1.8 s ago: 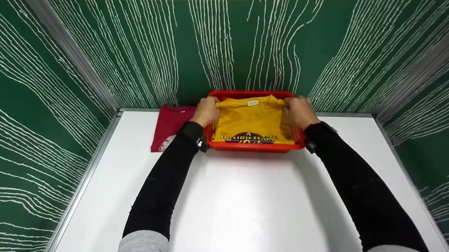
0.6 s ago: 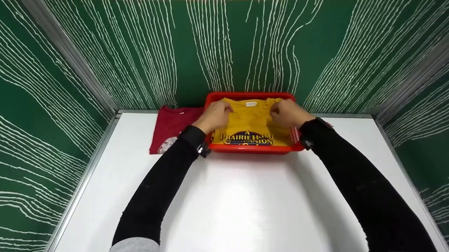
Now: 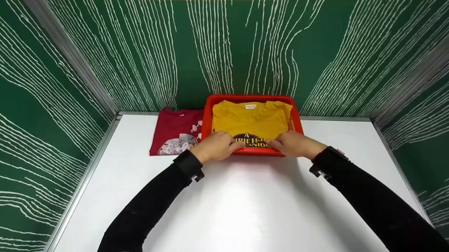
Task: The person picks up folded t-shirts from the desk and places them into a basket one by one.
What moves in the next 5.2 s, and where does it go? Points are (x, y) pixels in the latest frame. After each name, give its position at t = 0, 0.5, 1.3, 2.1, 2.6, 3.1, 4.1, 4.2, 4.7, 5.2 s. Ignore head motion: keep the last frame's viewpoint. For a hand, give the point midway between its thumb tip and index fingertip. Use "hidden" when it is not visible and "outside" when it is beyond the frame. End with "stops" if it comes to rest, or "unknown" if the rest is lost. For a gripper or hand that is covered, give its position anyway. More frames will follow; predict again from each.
dark red floral t-shirt: (178, 132) (178, 132) (179, 132) (181, 140) (180, 147) (180, 156) (183, 162) (184, 165) (183, 166) (183, 173)
left hand: (245, 149) (244, 141) (198, 138) (196, 151) (196, 159) (195, 170) (172, 154) (172, 156) (175, 153) (175, 157)
right hand: (282, 148) (279, 144) (290, 174) (287, 179) (284, 178) (268, 180) (218, 183) (217, 184) (211, 171) (212, 183)

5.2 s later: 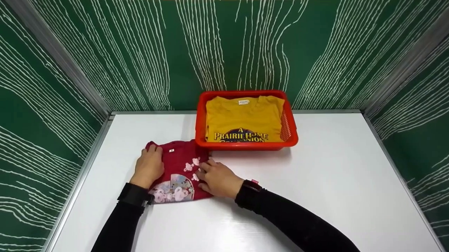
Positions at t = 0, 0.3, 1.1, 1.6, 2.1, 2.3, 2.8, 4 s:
dark red floral t-shirt: (179, 171) (181, 176) (212, 186) (242, 186) (246, 185) (247, 186) (248, 186) (247, 152)
left hand: (170, 155) (172, 159) (202, 168) (224, 174) (227, 174) (226, 170) (226, 160) (223, 141)
right hand: (207, 179) (211, 185) (245, 190) (272, 185) (275, 164) (280, 162) (278, 158) (290, 141)

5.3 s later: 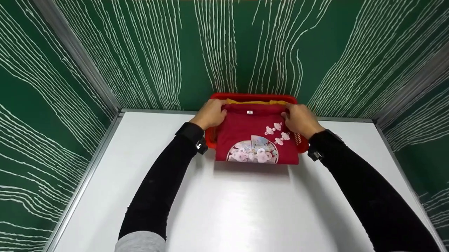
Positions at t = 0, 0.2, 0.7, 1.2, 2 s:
dark red floral t-shirt: (256, 134) (257, 132) (254, 125) stops
left hand: (236, 106) (237, 109) (238, 105) (238, 95) (246, 114)
right hand: (292, 111) (292, 115) (290, 108) (293, 103) (282, 114)

